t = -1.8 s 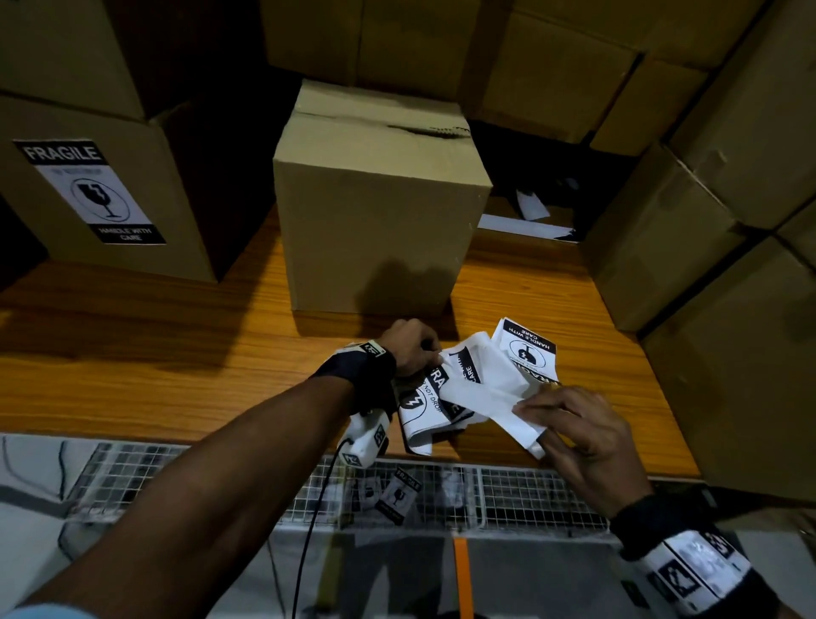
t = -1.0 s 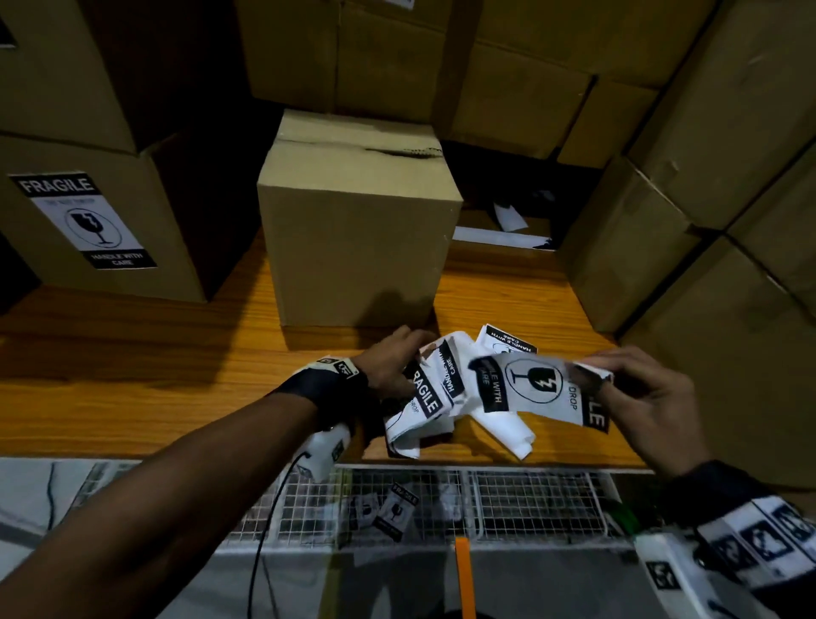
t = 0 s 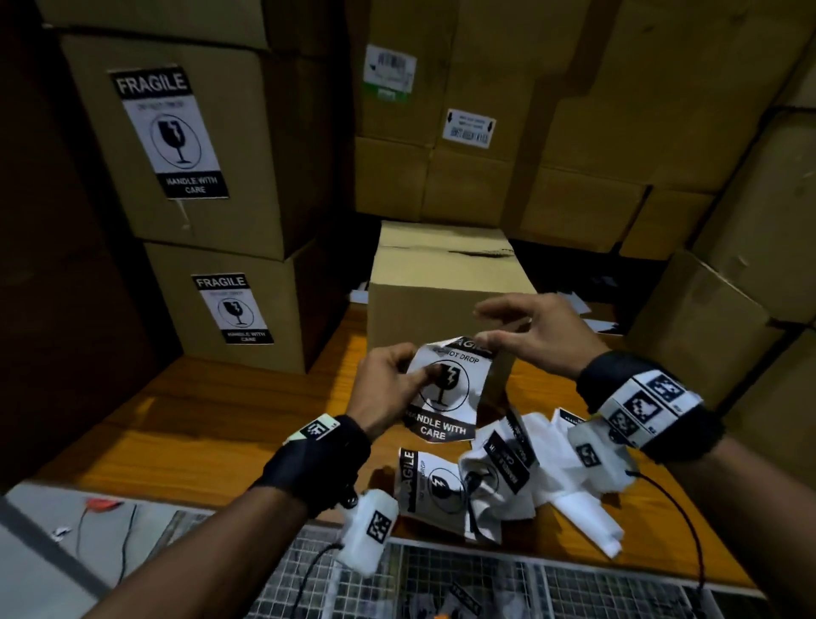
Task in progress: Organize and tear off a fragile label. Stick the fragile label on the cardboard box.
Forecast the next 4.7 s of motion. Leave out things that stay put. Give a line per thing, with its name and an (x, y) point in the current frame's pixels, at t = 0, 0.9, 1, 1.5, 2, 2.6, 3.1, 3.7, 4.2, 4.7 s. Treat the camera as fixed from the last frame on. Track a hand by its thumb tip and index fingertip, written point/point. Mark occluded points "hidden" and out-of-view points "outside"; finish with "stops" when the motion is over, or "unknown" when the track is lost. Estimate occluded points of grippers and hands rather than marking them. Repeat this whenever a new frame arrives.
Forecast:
fragile label: (446, 387) (446, 356) (447, 358) (436, 348) (442, 342) (443, 343) (442, 344) (441, 338) (445, 337) (423, 335)
left hand: (442, 366)/(435, 370) (398, 344)/(380, 321) (402, 338)/(390, 319) (426, 320)/(423, 276) (422, 306)/(425, 273) (421, 302)/(422, 275) (435, 300)/(424, 275) (435, 288)/(435, 271) stops
right hand: (477, 339)/(477, 304) (480, 329)/(473, 318) (473, 329)/(469, 322) (455, 320)/(454, 315) (470, 322)/(469, 305) (443, 305)/(460, 283) (472, 303)/(474, 282) (463, 339)/(463, 324) (458, 372)/(453, 353) (431, 335)/(432, 322)

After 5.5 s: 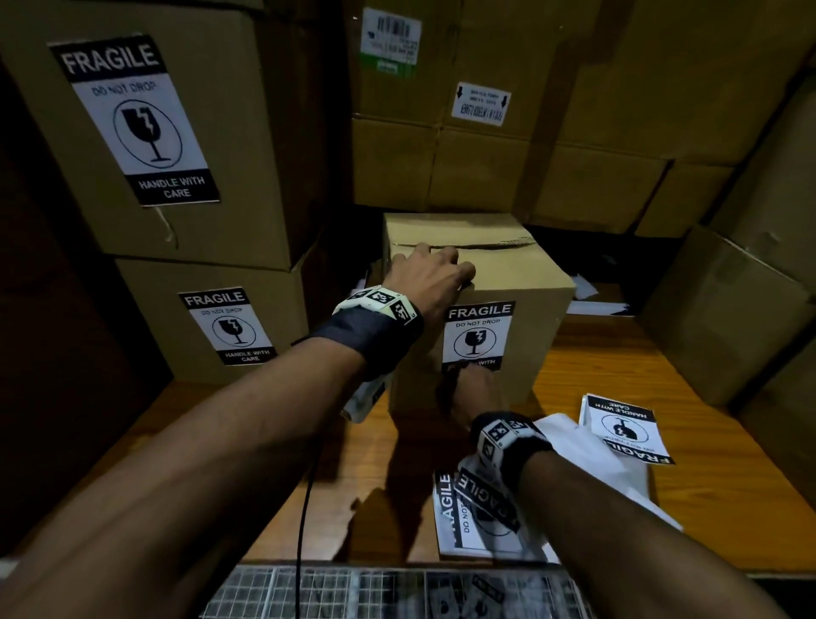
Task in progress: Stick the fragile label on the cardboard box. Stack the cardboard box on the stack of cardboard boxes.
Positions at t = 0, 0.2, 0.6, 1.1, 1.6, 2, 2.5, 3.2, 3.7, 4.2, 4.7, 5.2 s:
cardboard box with torn top seam: (474, 306) (474, 306) (474, 306) (470, 309) (486, 295) (509, 284) (276, 463) (157, 442) (149, 424) (158, 401) stops
fragile label: (476, 340) (474, 339) (475, 336) (479, 341) (504, 331) (546, 336) (239, 604) (92, 520) (81, 492) (68, 488) stops
left hand: (459, 289)/(463, 273) (462, 286)/(464, 271) (458, 292)/(465, 272) (422, 318)/(429, 274) (449, 319)/(452, 268) (463, 319)/(460, 241) (118, 601)/(58, 481) outside outside (113, 463)/(91, 383) (641, 449)/(656, 353) outside
right hand: (454, 384)/(453, 382) (481, 370)/(486, 371) (461, 364)/(458, 363) (529, 315)/(529, 267) (564, 296)/(557, 258) (635, 274)/(637, 213) (387, 549)/(396, 464) (211, 508)/(193, 443) (178, 491)/(169, 428) (252, 451)/(271, 398) outside outside

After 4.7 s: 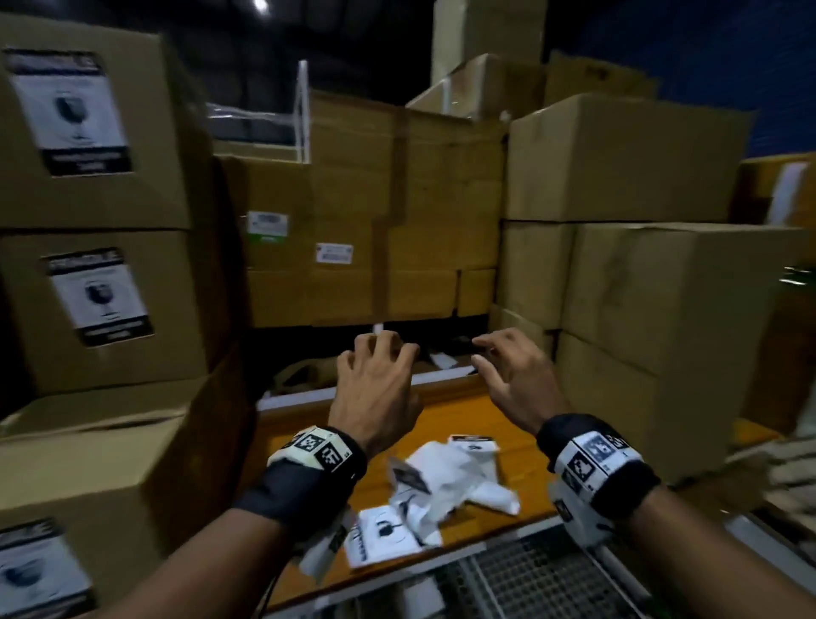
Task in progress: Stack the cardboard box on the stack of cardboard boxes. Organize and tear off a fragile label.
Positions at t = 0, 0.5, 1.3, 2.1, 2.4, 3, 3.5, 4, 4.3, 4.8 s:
taped cardboard box: (669, 300) (669, 300) (695, 297) (561, 298) (437, 331) (362, 376) stops
strip of fragile labels on white backing: (444, 479) (444, 479) (444, 479) (444, 479) (444, 479) (444, 479) (444, 479) (442, 474) (445, 474) (454, 462)
left hand: (415, 395)/(412, 352) (692, 322)/(675, 263) (701, 281)/(709, 230) (544, 296)/(533, 238) (417, 348)/(403, 305) (332, 393)/(325, 359) (346, 425)/(335, 382) (406, 497)/(407, 479) (406, 502)/(406, 484) (431, 443)/(429, 438)
right hand: (476, 359)/(475, 347) (741, 281)/(742, 248) (765, 276)/(760, 226) (619, 278)/(627, 222) (491, 324)/(487, 286) (408, 367)/(398, 347) (425, 422)/(424, 414) (484, 507)/(477, 492) (491, 499)/(487, 489) (481, 492)/(461, 456)

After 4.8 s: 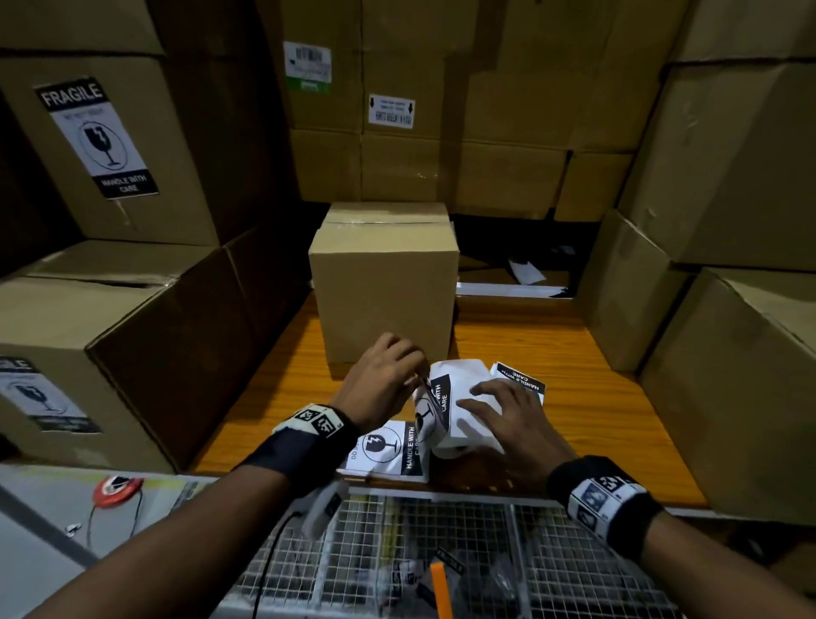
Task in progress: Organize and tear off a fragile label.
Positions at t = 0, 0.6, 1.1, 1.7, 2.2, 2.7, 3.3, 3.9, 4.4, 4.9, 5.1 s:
fragile label: hidden hidden hidden hidden hidden (408, 358) (417, 378) (422, 355) (434, 342) (431, 355) (435, 332)
strip of fragile labels on white backing: (456, 406) (449, 384) (448, 404) (455, 414) (426, 401) (444, 410) (419, 421) (408, 406) (404, 401) (407, 398) (410, 385)
left hand: (421, 380)/(421, 374) (393, 387)/(396, 376) (346, 371)/(352, 357) (358, 381)/(366, 368) (343, 385)/(351, 377) (353, 407)/(361, 388) (388, 373)/(387, 318) (388, 350)/(388, 347) (396, 344)/(397, 355) (390, 385)/(394, 357) (392, 380)/(392, 355)
right hand: (480, 448)/(465, 402) (486, 398)/(482, 396) (553, 372)/(555, 367) (496, 421)/(491, 398) (438, 406)/(441, 351) (457, 353)/(434, 341) (443, 369)/(440, 352) (481, 307)/(485, 303) (406, 400)/(420, 383) (449, 342)/(443, 348) (469, 328)/(464, 333)

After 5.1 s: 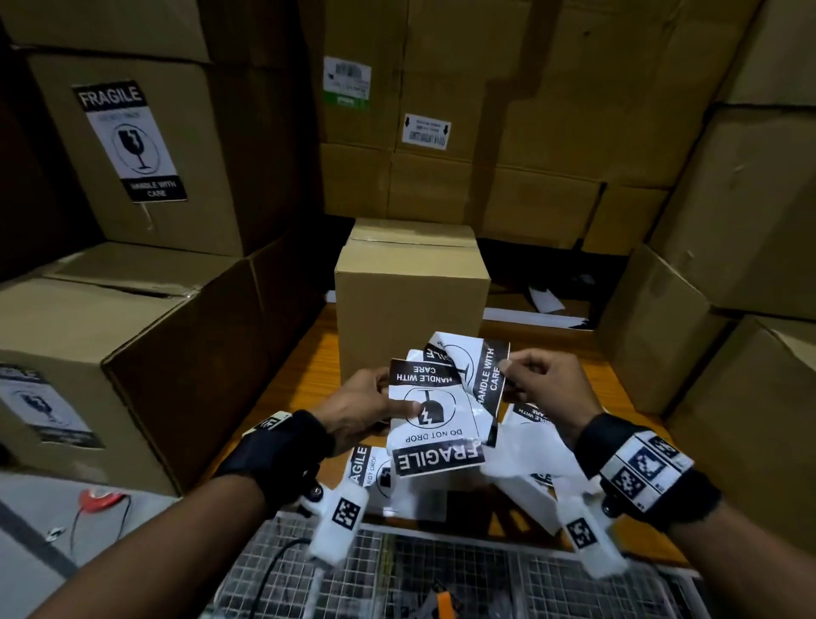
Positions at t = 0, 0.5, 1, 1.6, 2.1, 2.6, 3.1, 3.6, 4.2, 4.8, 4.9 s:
fragile label: (468, 366) (486, 364) (493, 359) (527, 381) (528, 389) (514, 400) (498, 372) (494, 372) (501, 363) (496, 391) (494, 392)
strip of fragile labels on white backing: (433, 419) (442, 406) (429, 396) (405, 418) (402, 422) (423, 467) (427, 447) (435, 440) (443, 433) stops
left hand: (420, 415)/(419, 387) (425, 399)/(423, 383) (409, 418)/(408, 390) (372, 431)/(373, 409) (367, 434)/(363, 419) (450, 419)/(457, 409) (437, 375)/(438, 380) (444, 369)/(445, 375) stops
right hand: (504, 365)/(499, 370) (492, 396)/(507, 363) (527, 377)/(529, 347) (559, 348)/(558, 340) (567, 364)/(567, 356) (541, 356)/(539, 350) (556, 365)/(552, 354) (557, 376)/(552, 364) (553, 384)/(546, 376) (535, 424)/(531, 411) (532, 428)/(529, 418)

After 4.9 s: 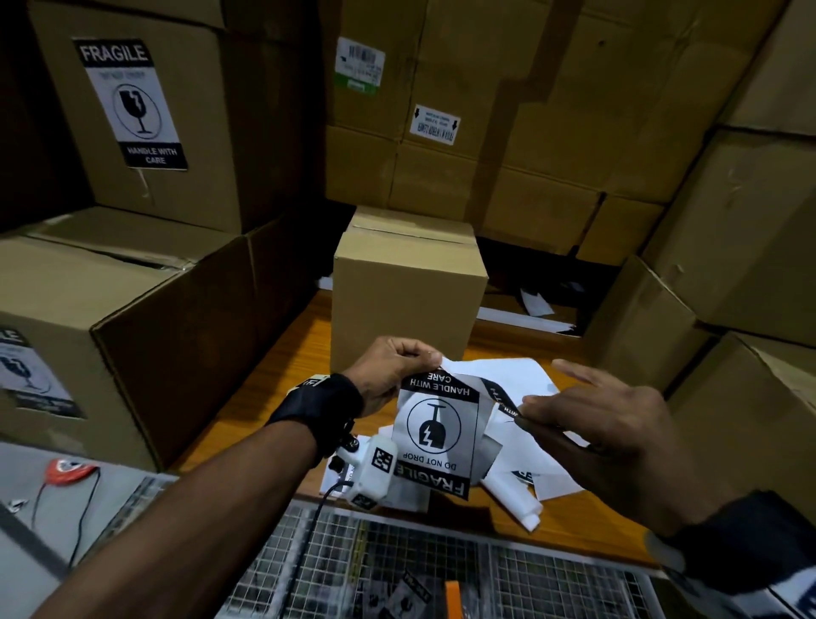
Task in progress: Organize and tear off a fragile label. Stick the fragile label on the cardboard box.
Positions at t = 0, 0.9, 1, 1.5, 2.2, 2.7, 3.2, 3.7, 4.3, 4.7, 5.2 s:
fragile label: (491, 385) (479, 405) (480, 406) (480, 409) (482, 411) (498, 409) (576, 373) (516, 352) (467, 359) (446, 328) (421, 328)
strip of fragile labels on white backing: (436, 430) (437, 433) (436, 433) (434, 437) (440, 435) (439, 430) (414, 441) (386, 448) (369, 442) (383, 434) (383, 434)
left hand: (437, 359)/(440, 363) (439, 363)/(439, 367) (440, 364)/(439, 368) (442, 367)/(440, 371) (446, 365)/(443, 370) (446, 360)/(442, 367) (418, 377)/(414, 383) (364, 387)/(379, 392) (371, 399)/(372, 382) (372, 310)/(381, 339) (391, 324)/(391, 316)
right hand: (526, 423)/(523, 413) (513, 451)/(507, 444) (512, 454)/(506, 447) (515, 460)/(506, 451) (512, 464)/(507, 456) (531, 455)/(524, 448) (635, 398)/(640, 385) (572, 354)/(565, 345) (511, 354)/(509, 349) (480, 342)/(481, 333) (467, 344)/(465, 338)

